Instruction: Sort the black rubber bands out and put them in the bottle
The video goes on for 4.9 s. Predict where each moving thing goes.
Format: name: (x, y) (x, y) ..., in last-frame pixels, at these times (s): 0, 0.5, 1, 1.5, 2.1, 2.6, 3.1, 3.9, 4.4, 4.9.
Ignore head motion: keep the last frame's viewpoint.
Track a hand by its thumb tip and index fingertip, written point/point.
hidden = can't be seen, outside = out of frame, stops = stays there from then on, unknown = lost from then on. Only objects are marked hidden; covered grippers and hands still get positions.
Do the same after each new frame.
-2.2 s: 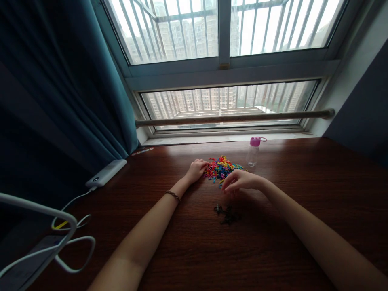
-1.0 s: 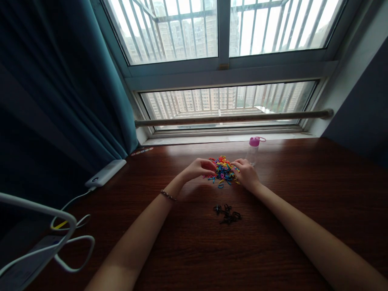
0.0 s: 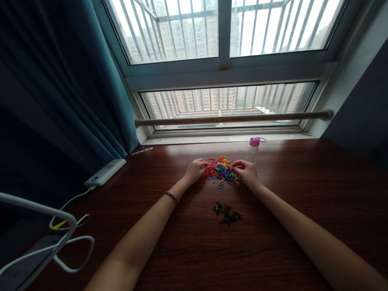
black rubber band: hidden hidden (228, 168) (224, 192) hidden hidden hidden hidden hidden hidden
black rubber band: hidden hidden hidden (206, 164) (218, 178) (229, 199) hidden hidden hidden hidden
black rubber band: hidden hidden hidden hidden hidden (236, 165) (229, 196) stops
left hand: (208, 167)/(210, 166) (208, 169)/(207, 169) (207, 167)/(208, 166) (208, 165)/(208, 166) (219, 179)/(218, 180) (225, 185)/(216, 193) (205, 166)/(204, 166) (202, 164)/(201, 165) (204, 166)/(206, 167) (211, 167)/(212, 164)
right hand: (233, 167)/(232, 167) (232, 168)/(232, 167) (230, 170)/(229, 168) (230, 186)/(225, 187) (237, 169)/(234, 168) (238, 166)/(235, 166) (230, 190)/(227, 191) (231, 171)/(230, 172) (234, 168)/(231, 167) (233, 173)/(230, 172)

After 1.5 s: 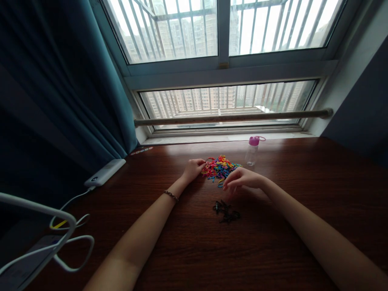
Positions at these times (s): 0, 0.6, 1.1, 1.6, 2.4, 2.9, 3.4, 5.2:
black rubber band: (206, 163) (218, 177) (228, 198) hidden hidden hidden hidden hidden
black rubber band: hidden hidden (235, 164) (228, 195) (229, 196) (229, 196) (229, 196) hidden
left hand: (207, 164)/(207, 165) (218, 178)/(217, 179) (224, 183)/(215, 192) (204, 165)/(204, 166) (202, 163)/(201, 164) (203, 165)/(205, 166) (210, 166)/(211, 163) unknown
right hand: (229, 184)/(224, 186) (236, 168)/(233, 167) (237, 165)/(234, 165) (230, 189)/(226, 189) (230, 169)/(229, 171) (233, 167)/(231, 166) (232, 172)/(230, 171) (218, 216)/(214, 217)

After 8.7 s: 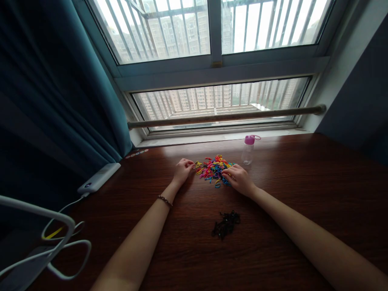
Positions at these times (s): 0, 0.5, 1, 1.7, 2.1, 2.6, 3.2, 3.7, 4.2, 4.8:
black rubber band: (195, 165) (217, 187) (230, 206) hidden hidden hidden hidden hidden hidden hidden
black rubber band: hidden hidden (232, 163) (220, 198) hidden hidden hidden hidden hidden hidden
black rubber band: hidden hidden hidden hidden hidden (203, 166) (235, 225) hidden hidden hidden
black rubber band: hidden hidden hidden hidden hidden hidden (230, 164) (225, 192) hidden hidden
left hand: (194, 164)/(194, 165) (215, 187)/(216, 184) (226, 204)/(227, 202) (202, 167)/(204, 168) (203, 168)/(206, 169) (203, 166)/(205, 165) (236, 228)/(238, 227) (210, 166)/(209, 170) (205, 169)/(208, 167) (219, 175)/(221, 174)
right hand: (225, 175)/(222, 174) (224, 174)/(221, 173) (233, 164)/(232, 163) (222, 200)/(222, 201) (227, 171)/(225, 174) (230, 171)/(225, 171) (232, 165)/(229, 164) (226, 184)/(225, 186) (232, 165)/(231, 170) (234, 169)/(231, 169)

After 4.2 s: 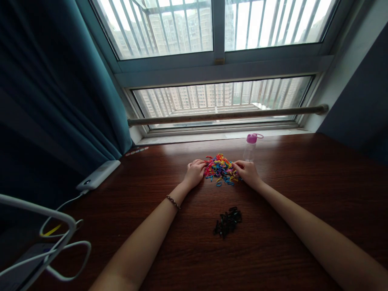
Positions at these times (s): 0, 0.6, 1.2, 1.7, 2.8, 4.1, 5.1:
black rubber band: hidden hidden hidden hidden (202, 165) (238, 221) hidden
left hand: (205, 167)/(209, 166) (220, 174)/(222, 173) (230, 191)/(229, 192) (203, 171)/(206, 170) (202, 166)/(203, 165) (236, 223)/(236, 218) (201, 167)/(207, 166)
right hand: (234, 164)/(232, 169) (235, 168)/(232, 168) (238, 162)/(236, 163) (237, 161)/(236, 160) (228, 173)/(224, 175) (226, 176)/(220, 177) (228, 168)/(229, 166)

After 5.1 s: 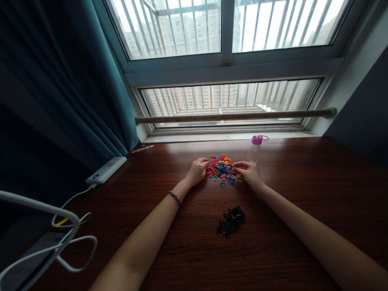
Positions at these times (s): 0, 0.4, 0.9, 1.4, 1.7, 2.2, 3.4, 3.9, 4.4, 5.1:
black rubber band: hidden (204, 162) (229, 199) hidden hidden hidden hidden hidden hidden hidden
black rubber band: hidden hidden (235, 165) (229, 204) hidden hidden hidden hidden hidden hidden
left hand: (206, 167)/(211, 166) (204, 163)/(205, 164) (228, 197)/(229, 197) (214, 166)/(215, 167) (211, 168)/(215, 164) (212, 169)/(215, 162) (226, 196)/(227, 193) (232, 187)/(231, 189) (223, 181)/(229, 182) (223, 174)/(224, 174)
right hand: (233, 169)/(234, 166) (235, 166)/(233, 166) (235, 165)/(235, 165) (236, 198)/(229, 198) (229, 178)/(227, 181) (230, 172)/(229, 175) (236, 169)/(236, 170) (240, 160)/(239, 161) (235, 173)/(234, 174) (238, 170)/(236, 170)

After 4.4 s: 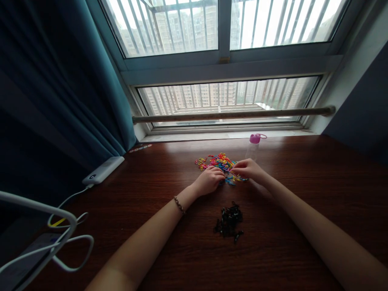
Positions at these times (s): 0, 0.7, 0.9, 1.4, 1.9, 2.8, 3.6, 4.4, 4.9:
left hand: (220, 180)/(227, 181) (221, 173)/(221, 173) (219, 172)/(217, 172) (219, 171)/(218, 170) (214, 167)/(214, 161) (229, 184)/(229, 182) (217, 173)/(218, 175) (210, 164)/(211, 165) (215, 166)/(214, 164)
right hand: (233, 172)/(232, 173) (236, 169)/(234, 169) (236, 168)/(234, 168) (235, 166)/(235, 166) (231, 169)/(233, 169) (240, 165)/(241, 166) (241, 170)/(239, 170) (239, 164)/(241, 163) (239, 168)/(236, 161)

